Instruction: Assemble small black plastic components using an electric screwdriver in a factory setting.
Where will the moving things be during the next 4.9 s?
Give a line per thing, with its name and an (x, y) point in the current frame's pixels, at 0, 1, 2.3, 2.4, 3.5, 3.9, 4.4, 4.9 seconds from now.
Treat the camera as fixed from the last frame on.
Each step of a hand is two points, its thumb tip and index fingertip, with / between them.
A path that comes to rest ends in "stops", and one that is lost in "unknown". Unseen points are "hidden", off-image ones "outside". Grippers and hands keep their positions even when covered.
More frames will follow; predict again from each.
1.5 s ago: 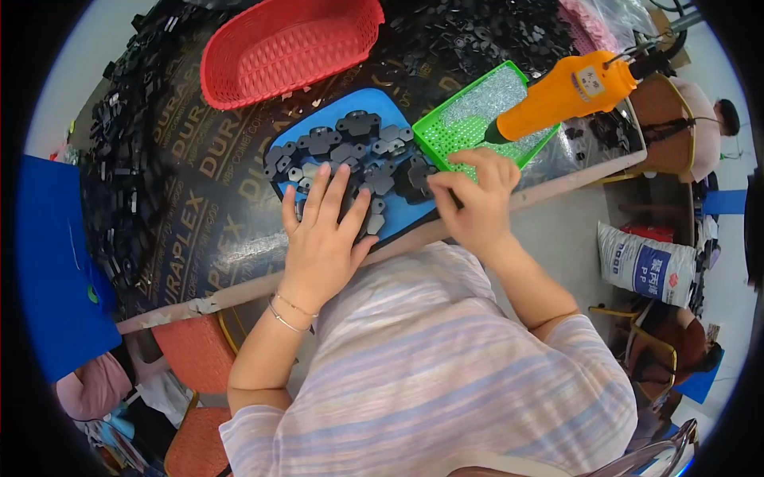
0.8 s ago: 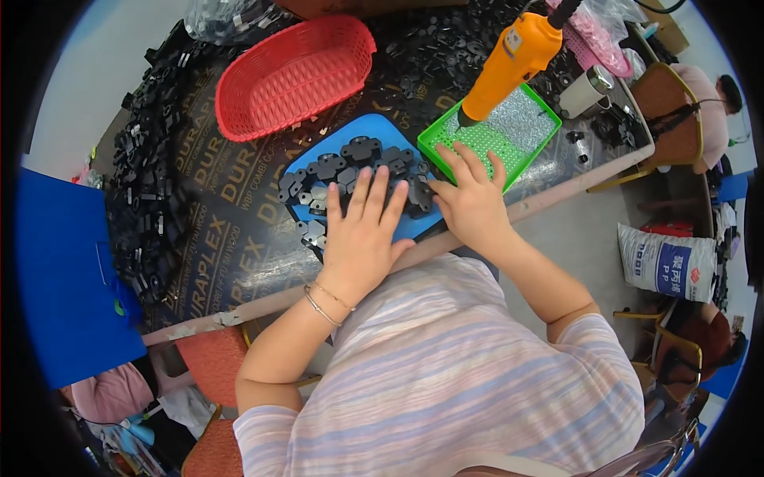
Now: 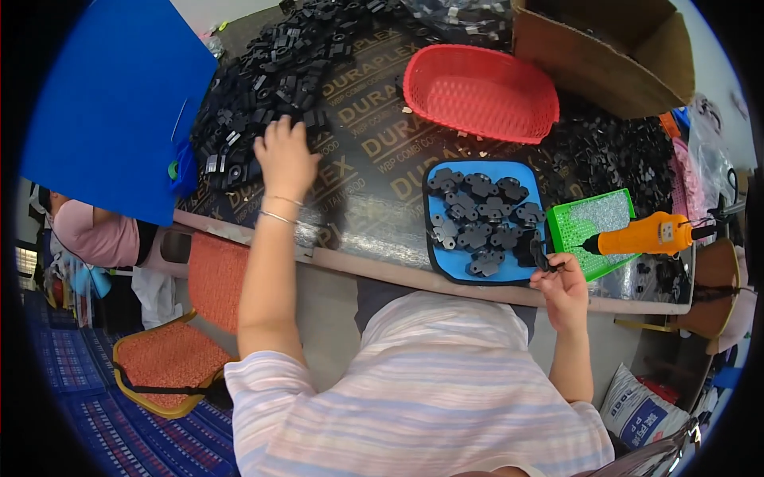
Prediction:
black plastic cover plate: (541, 256) (538, 249) (523, 264) stops
black plastic housing: hidden (501, 224) (514, 263) (514, 262) (520, 264) stops
black plastic component: hidden hidden hidden hidden (523, 240) (532, 241) (543, 241) (539, 244)
left hand: (314, 157)/(299, 125) (491, 236)/(509, 192) (505, 269)/(543, 211) (502, 269)/(546, 215) (498, 271)/(514, 245) (515, 247)/(537, 239) (527, 255)/(533, 237) (522, 286)/(540, 231)
right hand: (550, 275)/(551, 261) (541, 263)/(544, 233) (532, 272)/(542, 244) (530, 272)/(541, 242) (523, 285)/(523, 274) (524, 280)/(533, 267) (520, 286)/(531, 282) (529, 290)/(533, 283)

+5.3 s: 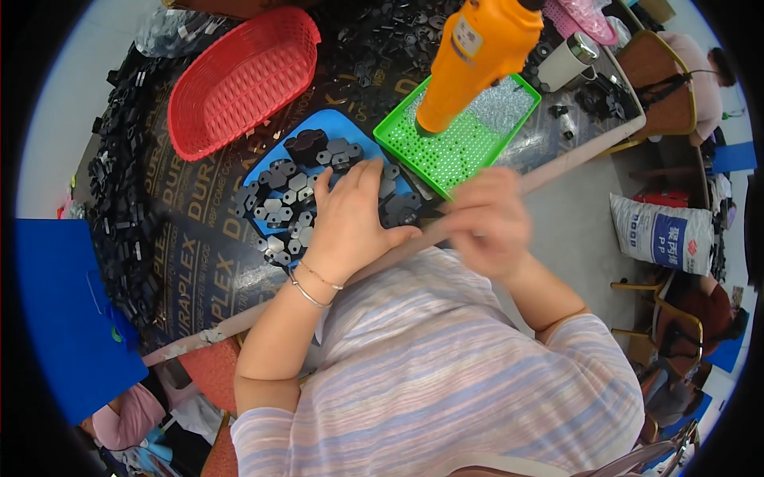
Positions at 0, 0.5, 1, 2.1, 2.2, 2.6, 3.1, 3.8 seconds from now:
orange electric screwdriver: (475, 60) (519, 78) (496, 89) (497, 90) (470, 95) (464, 91) (524, 78) (499, 85)
right hand: (447, 223)/(458, 209) (445, 116)/(458, 59) (425, 104)/(438, 82) (397, 130)/(409, 104) (383, 133)/(396, 112) (377, 132)/(392, 121) (451, 99)/(454, 75) (434, 99)/(447, 82)

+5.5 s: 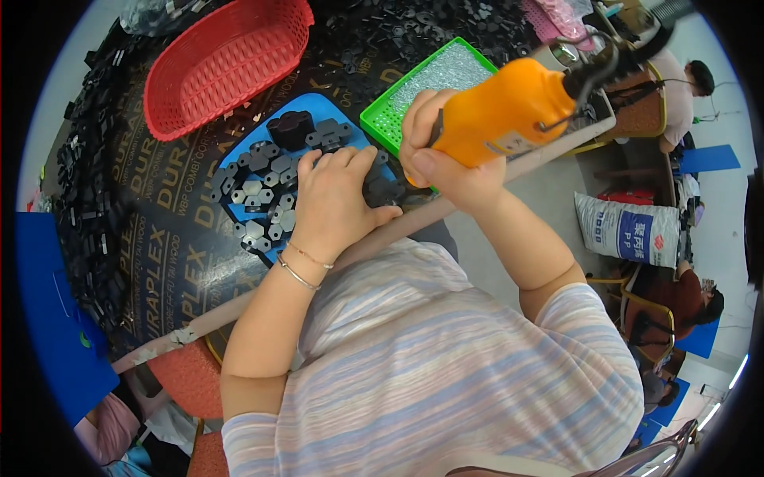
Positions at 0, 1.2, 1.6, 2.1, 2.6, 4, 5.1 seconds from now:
orange electric screwdriver: (495, 117) (516, 90) (503, 70) (532, 72) (503, 81) (524, 78) (508, 82)
black plastic cover plate: (384, 192) (393, 199) (393, 199) (393, 199) (393, 199) (393, 199) (396, 181)
black plastic component: (377, 165) (365, 166) (366, 163) (369, 163) (371, 163) (370, 161) (194, 98)
left hand: (390, 212)/(375, 154) (381, 221)/(357, 147) (371, 222)/(364, 140) (348, 161)/(381, 158) (361, 167)/(377, 138) (357, 173)/(371, 142) (385, 200)/(384, 161)
right hand: (408, 154)/(420, 132) (455, 104)/(464, 84) (408, 111)/(417, 76) (431, 114)/(437, 79) (396, 125)/(405, 92) (432, 117)/(431, 66) (466, 91)/(463, 66)

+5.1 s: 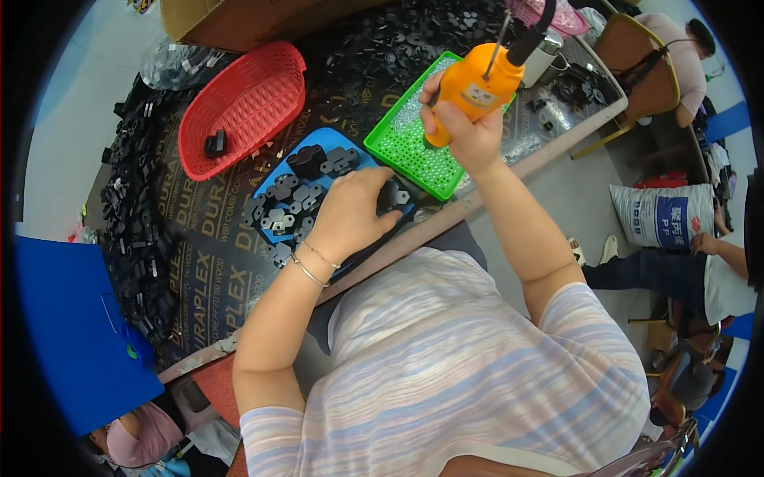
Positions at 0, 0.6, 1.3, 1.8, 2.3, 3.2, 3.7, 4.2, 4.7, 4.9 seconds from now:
orange electric screwdriver: (475, 88) (471, 85) (389, 127) (372, 134) (442, 93) (489, 90) (480, 86) (478, 76) (469, 103) (441, 112)
black plastic component: (340, 161) (340, 161) (340, 161) (340, 161) (340, 161) (355, 170) (391, 192) stops
left hand: (397, 215)/(391, 180) (396, 217)/(396, 181) (398, 210)/(390, 180) (400, 206)/(394, 166) (394, 214)/(384, 183) (358, 185)/(349, 156) (394, 213)/(382, 181) stops
right hand: (436, 106)/(433, 84) (436, 96)/(432, 80) (345, 179)/(338, 145) (334, 197)/(324, 150) (385, 154)/(362, 111) (447, 104)/(451, 77) (438, 102)/(440, 78) (441, 90)/(436, 73) (413, 136)/(401, 105) (394, 151)/(391, 122)

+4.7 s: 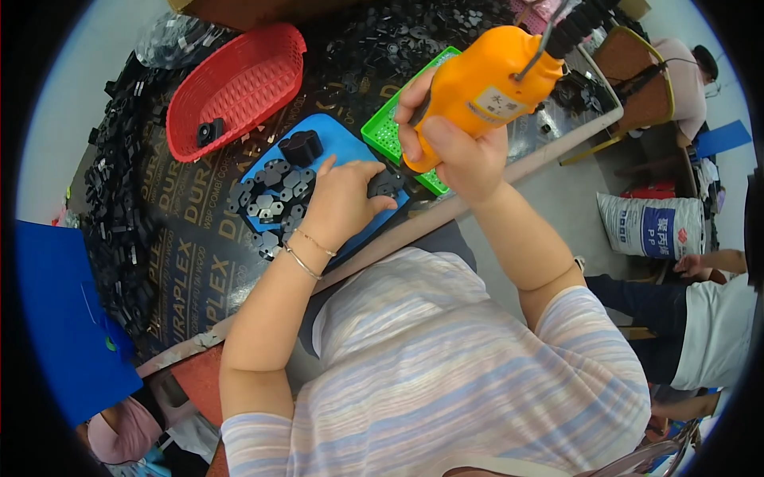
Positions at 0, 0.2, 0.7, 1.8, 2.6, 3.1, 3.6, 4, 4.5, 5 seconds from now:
orange electric screwdriver: (483, 93) (452, 100) (425, 110) (432, 92) (505, 77) (495, 83) (486, 77) (480, 84) (474, 90) (475, 81)
right hand: (424, 121)/(412, 89) (401, 136)/(398, 107) (375, 157)/(369, 118) (384, 154)/(373, 99) (464, 89)/(462, 66) (445, 97)/(448, 71) (436, 88)/(437, 72) (432, 93)/(433, 76) (420, 116)/(426, 86) (428, 100)/(431, 81)

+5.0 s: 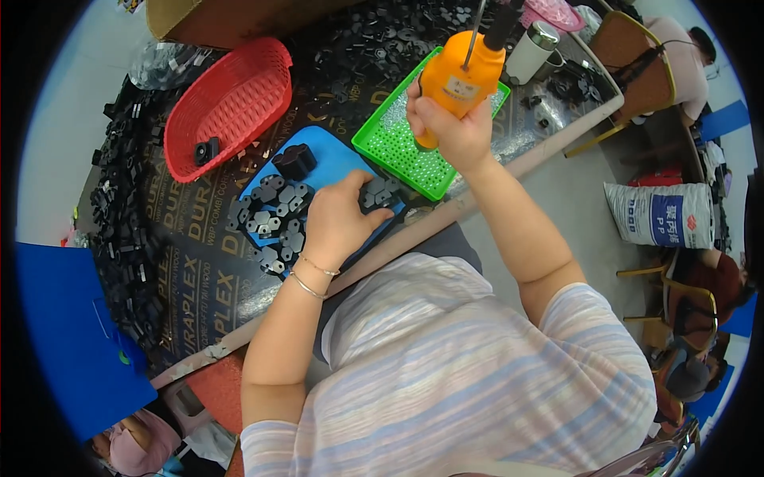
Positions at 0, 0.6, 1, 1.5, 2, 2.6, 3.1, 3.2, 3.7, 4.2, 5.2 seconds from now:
orange electric screwdriver: (460, 81) (491, 90) (355, 124) (341, 136) (459, 73) (535, 72) (476, 73) (476, 75) (462, 72) (458, 75) (405, 103)
black plastic component: (381, 194) (379, 193) (379, 194) (380, 195) (380, 196) (222, 90) (196, 126) stops
black plastic component: (294, 162) (294, 162) (294, 162) (294, 162) (294, 162) (294, 162) (305, 160) (320, 158) (371, 196) stops
left hand: (387, 216)/(369, 184) (387, 212)/(370, 181) (387, 193)/(377, 172) (384, 192)/(376, 163) (388, 213)/(366, 186) (256, 118)/(219, 77) (311, 168)/(297, 149) (330, 169)/(315, 147) (377, 220)/(363, 179) (379, 215)/(365, 181) (381, 214)/(368, 186)
right hand: (412, 105)/(414, 85) (437, 116)/(405, 86) (314, 190)/(305, 134) (313, 200)/(296, 147) (410, 130)/(361, 90) (550, 75)/(507, 46) (435, 89)/(433, 63) (430, 90)/(431, 65) (418, 88)/(419, 65) (416, 90)/(419, 71) (355, 152)/(354, 132)

